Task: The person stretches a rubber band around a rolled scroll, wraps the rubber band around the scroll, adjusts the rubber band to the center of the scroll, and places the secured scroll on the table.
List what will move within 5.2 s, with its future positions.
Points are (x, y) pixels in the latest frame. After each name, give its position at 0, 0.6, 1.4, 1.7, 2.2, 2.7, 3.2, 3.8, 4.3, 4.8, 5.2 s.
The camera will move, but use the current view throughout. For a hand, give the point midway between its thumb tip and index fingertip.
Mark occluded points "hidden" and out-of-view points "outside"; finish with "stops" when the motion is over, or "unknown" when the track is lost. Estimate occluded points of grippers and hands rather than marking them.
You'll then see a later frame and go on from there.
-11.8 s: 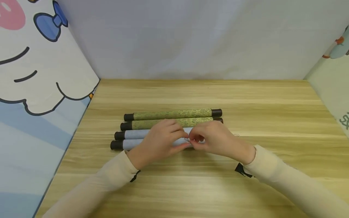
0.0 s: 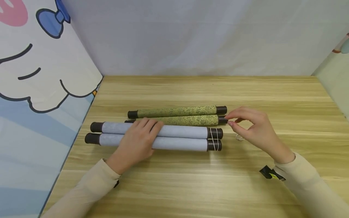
light blue rolled scroll: (156, 137) (156, 136) (157, 139) (162, 142) (165, 146) (165, 144) (160, 137) (161, 129) (150, 126) (157, 135) (159, 136)
white rubber band: (214, 139) (214, 137) (216, 147) (221, 143) (211, 153) (214, 152) (211, 134) (207, 126) (195, 116) (203, 133) (204, 134)
left hand: (158, 133) (158, 133) (161, 136) (162, 137) (166, 139) (167, 140) (164, 134) (161, 126) (154, 124) (160, 132) (162, 133)
right hand: (222, 121) (223, 122) (210, 137) (212, 126) (199, 137) (210, 130) (210, 137) (198, 146) (201, 150) (209, 132) (209, 133)

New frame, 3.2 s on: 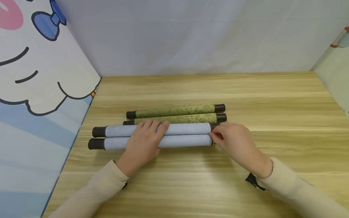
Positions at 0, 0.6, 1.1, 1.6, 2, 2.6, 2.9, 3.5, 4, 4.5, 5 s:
light blue rolled scroll: (158, 136) (159, 128) (148, 125) (155, 134) (157, 135) (163, 137) (166, 137) (178, 137) (187, 139) (192, 139) (193, 139)
white rubber band: (209, 133) (205, 125) (193, 114) (201, 132) (203, 132) (207, 136) (203, 137) (208, 143) (206, 143) (203, 143) (201, 143)
left hand: (163, 133) (159, 125) (153, 124) (159, 131) (161, 133) (165, 135) (168, 136) (175, 134) (162, 137) (166, 136) (166, 137)
right hand: (208, 136) (197, 144) (199, 149) (207, 131) (207, 131) (197, 136) (195, 138) (195, 136) (196, 139) (194, 138) (190, 139)

